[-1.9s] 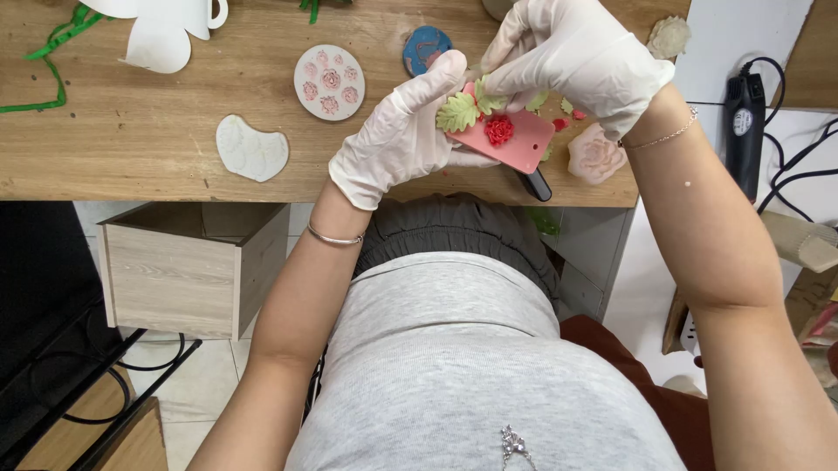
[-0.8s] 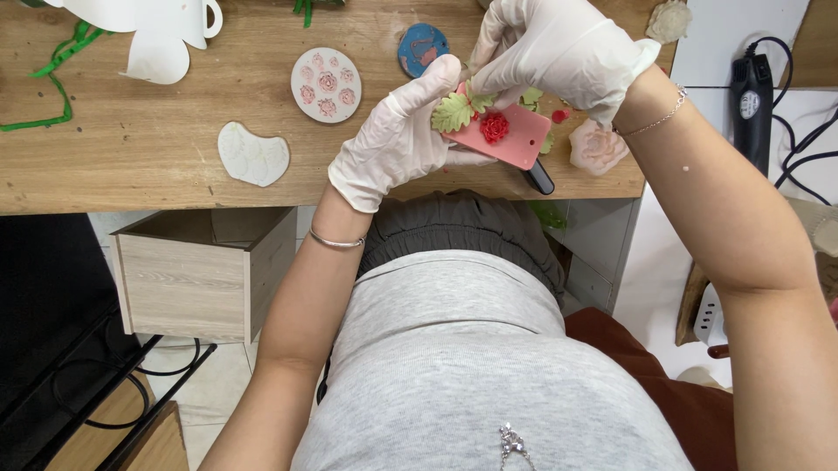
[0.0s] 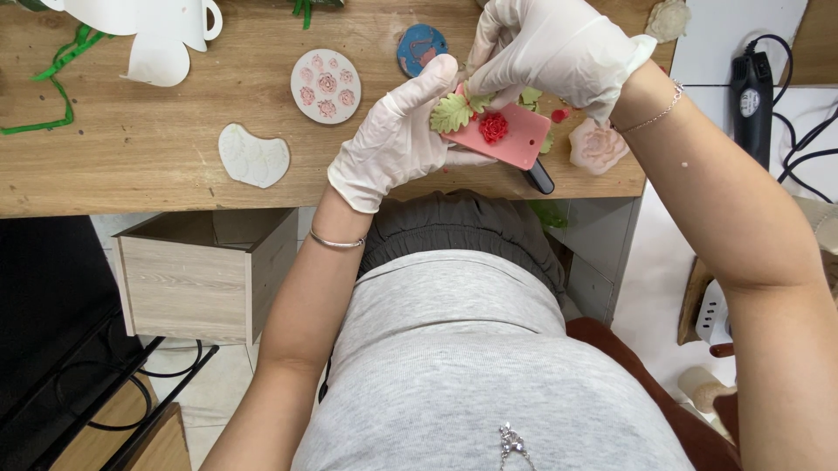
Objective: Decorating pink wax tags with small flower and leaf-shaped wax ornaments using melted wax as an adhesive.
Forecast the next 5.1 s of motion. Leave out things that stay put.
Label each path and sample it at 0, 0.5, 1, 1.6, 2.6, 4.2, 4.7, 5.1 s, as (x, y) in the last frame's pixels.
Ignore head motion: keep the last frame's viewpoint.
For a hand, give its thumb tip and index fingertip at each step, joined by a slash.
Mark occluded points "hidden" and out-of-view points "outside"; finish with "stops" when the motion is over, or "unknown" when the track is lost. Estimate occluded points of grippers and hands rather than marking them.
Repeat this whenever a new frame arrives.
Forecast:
pink rectangular wax tag: (498, 128) (497, 128) (497, 128) (496, 129) (493, 130) (491, 128) (479, 110) (466, 103)
light green wax leaf: (478, 99) (478, 100) (477, 100) (476, 101) (473, 103) (470, 86) (443, 79) (419, 89)
red wax flower: (492, 127) (494, 127) (492, 127) (492, 128) (489, 129) (485, 128) (471, 117) (452, 121)
left hand: (437, 68)/(483, 59) (435, 68)/(479, 58) (436, 67)/(481, 59) (435, 68)/(481, 59) (434, 68)/(487, 65) (418, 49)/(488, 71) (400, 40)/(486, 61) (402, 49)/(470, 55)
right hand: (469, 88)/(481, 73) (469, 88)/(479, 75) (469, 90)/(480, 76) (467, 89)/(480, 76) (468, 93)/(477, 80) (463, 32)/(474, 43) outside unknown

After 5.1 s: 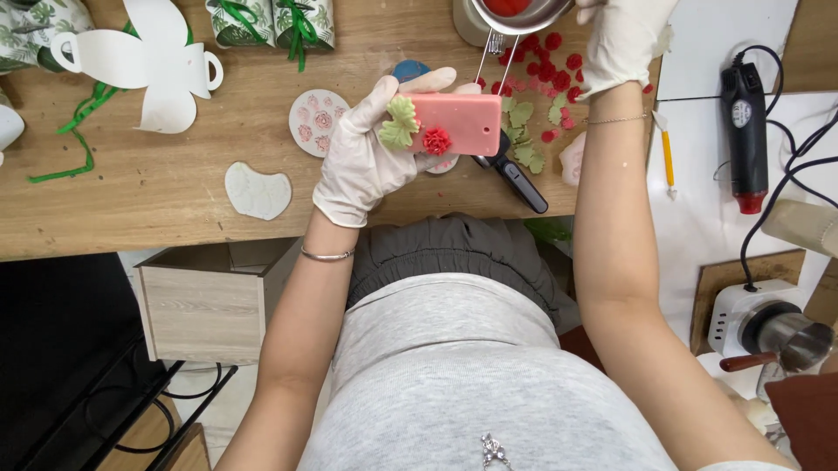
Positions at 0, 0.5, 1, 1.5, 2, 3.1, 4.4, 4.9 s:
pink rectangular wax tag: (449, 123) (449, 118) (450, 111) (450, 115) (447, 118) (449, 117) (447, 123) (462, 92)
light green wax leaf: (402, 113) (405, 104) (405, 102) (397, 106) (395, 109) (392, 106) (390, 111) (407, 72)
red wax flower: (436, 141) (421, 151) (424, 143) (426, 143) (425, 147) (425, 146) (424, 149) (432, 131)
long gold spoon: hidden hidden (571, 5) (551, 108) (499, 129) (473, 130) (465, 132) (677, 37)
left hand: (381, 77)/(450, 76) (381, 77)/(443, 72) (384, 66)/(446, 66) (384, 64)/(450, 65) (385, 70)/(447, 73) (384, 70)/(447, 71) (383, 78)/(432, 69) (394, 53)/(429, 44)

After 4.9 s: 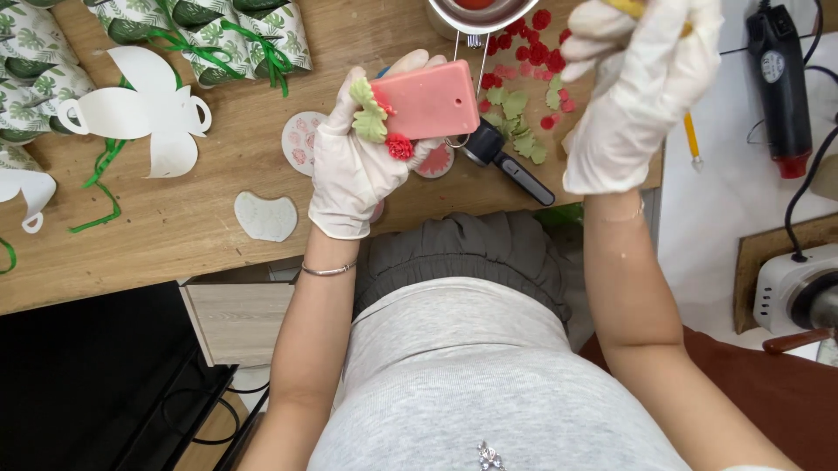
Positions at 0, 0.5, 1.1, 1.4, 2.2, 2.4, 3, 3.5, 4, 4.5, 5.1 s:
pink rectangular wax tag: (422, 102) (420, 43) (423, 44) (412, 49) (423, 66) (431, 73) (438, 74) (417, 95) (423, 123) (421, 124) (420, 132)
light green wax leaf: (363, 94) (361, 36) (364, 35) (358, 40) (375, 50) (384, 59) (399, 62) (373, 83) (380, 96) (379, 88) (400, 85)
red wax flower: (399, 147) (400, 107) (402, 109) (395, 112) (434, 102) (420, 101) (422, 106) (394, 123) (395, 139) (385, 136) (399, 130)
long gold spoon: (628, 8) outside outside outside stops
left hand: (346, 78)/(378, 62) (331, 51)/(383, 22) (313, 53)/(374, 21) (302, 53)/(385, 20) (330, 69)/(390, 42) (328, 65)/(409, 48) (344, 66)/(415, 50) (318, 80)/(394, 64) (321, 98)/(406, 84) (290, 94)/(410, 69) (318, 89)/(396, 73)
right hand: (675, 3)/(631, 5) outside outside (544, 55)/outside (426, 117)/(447, 88) (427, 117)/(439, 91) (430, 130)/(434, 86) (637, 46)/(651, 26) (532, 61)/(557, 38) (530, 60)/(549, 48) (425, 116)/(425, 85)

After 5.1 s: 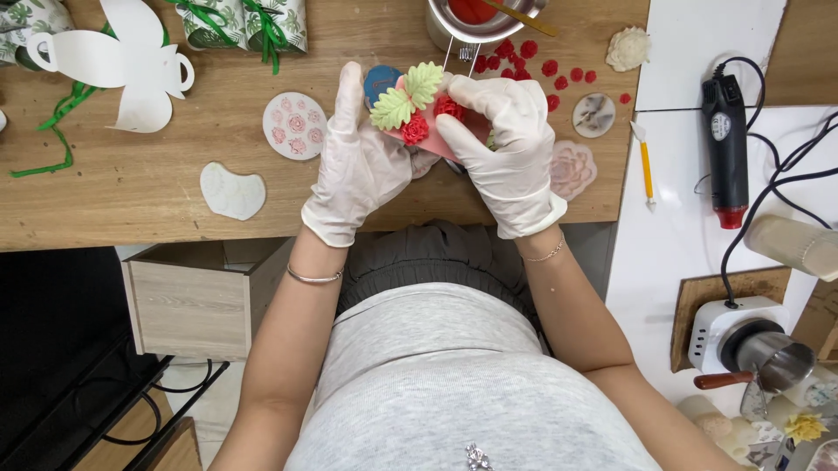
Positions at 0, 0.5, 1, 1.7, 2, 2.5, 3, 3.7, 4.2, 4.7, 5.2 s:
pink rectangular wax tag: (435, 133) (440, 137) (439, 143) (429, 143) (429, 146) (424, 152) (424, 152) (435, 123) (401, 113) (388, 191) (385, 190)
light green wax leaf: (423, 84) (427, 91) (437, 97) (424, 78) (427, 79) (432, 93) (430, 96) (416, 79) (354, 80) (359, 167) (359, 170)
red wax flower: (414, 128) (415, 134) (419, 137) (403, 123) (404, 124) (405, 132) (403, 132) (402, 123) (353, 124) (345, 194) (345, 189)
red wax flower: (446, 107) (445, 117) (451, 119) (441, 111) (443, 112) (444, 120) (439, 127) (428, 103) (369, 101) (365, 184) (362, 185)
round translucent mold with pink wax: hidden hidden hidden (348, 201) (348, 201) (348, 201) (348, 201) (348, 201) (348, 201) (329, 198) (311, 195)
left hand: (342, 71)/(419, 72) (352, 69)/(429, 74) (363, 68)/(432, 80) (354, 52)/(422, 70) (359, 52)/(417, 65) (366, 59)/(402, 67) (370, 53)/(410, 66) (405, 149)/(431, 80) (275, 83)/(360, 64) (279, 151)/(358, 164) (316, 221)/(315, 166)
right hand: (443, 119)/(452, 89) (444, 137)/(453, 93) (452, 138)/(461, 95) (448, 132)/(462, 93) (449, 130)/(460, 92) (450, 131)/(457, 95) (445, 141)/(458, 121) (567, 46)/(603, 16) (397, 153)/(424, 68) (366, 222)/(370, 170) (355, 213)/(371, 175)

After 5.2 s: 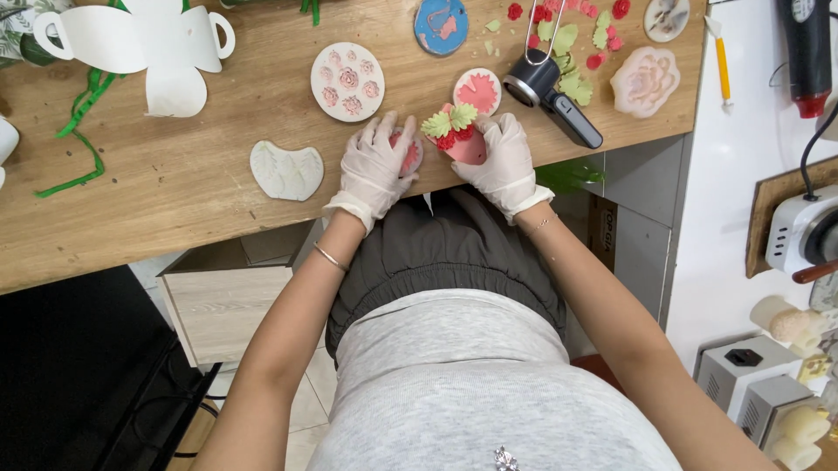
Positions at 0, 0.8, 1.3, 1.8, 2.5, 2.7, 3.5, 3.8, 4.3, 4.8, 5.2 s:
pink rectangular wax tag: (463, 143) (440, 132) (457, 116) (458, 108) stops
light green wax leaf: (461, 115) (424, 116) hidden hidden hidden hidden (394, 105) stops
red wax flower: (445, 140) (428, 141) hidden hidden hidden hidden (444, 121) stops
red wax flower: (463, 132) (434, 120) hidden hidden hidden (468, 111) (393, 132) (395, 133) (395, 144) (398, 135) (398, 135)
long gold spoon: hidden hidden hidden hidden hidden hidden outside (523, 74) (579, 33) outside (506, 73)
round translucent mold with pink wax: (405, 153) (346, 118) (354, 108) stops
left hand: (413, 181)/(411, 118) (364, 147)/(348, 78) (462, 133)/(439, 103) (449, 111)/(435, 83) (463, 126)/(447, 91) (480, 121)/(468, 95) (391, 133)/(391, 131) (393, 139)/(390, 135) (402, 148)/(396, 145) (399, 113)/(376, 108) (371, 72)/(343, 55)
right hand: (457, 165)/(474, 119) (453, 147)/(445, 108) (481, 145)/(480, 102) outside unknown

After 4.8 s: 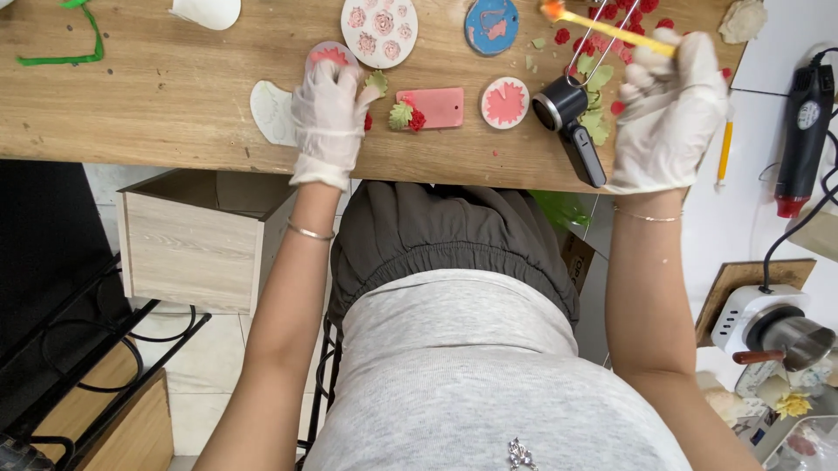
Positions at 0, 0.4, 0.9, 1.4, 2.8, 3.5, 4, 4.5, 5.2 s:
light green wax leaf: (377, 82) (374, 83) (369, 85) (364, 86) (409, 74) (444, 76) (414, 89) (412, 97) (414, 101)
long gold spoon: (613, 31) (491, 90) (471, 98) (468, 96) hidden outside stops
left hand: (379, 93)/(357, 80) (362, 44)/(337, 15) (408, 75)/(384, 76) (365, 80)/(346, 88) (390, 72)/(398, 75) (388, 126)/(404, 128) (325, 152)/(339, 148) (381, 142)/(360, 121) (411, 124)/(398, 111)
right hand: (710, 39)/(669, 40) (568, 83)/(542, 86) (531, 97)/(511, 102) (519, 95)/(503, 96) outside (458, 74)/(456, 79) (418, 84)/(414, 77) stops

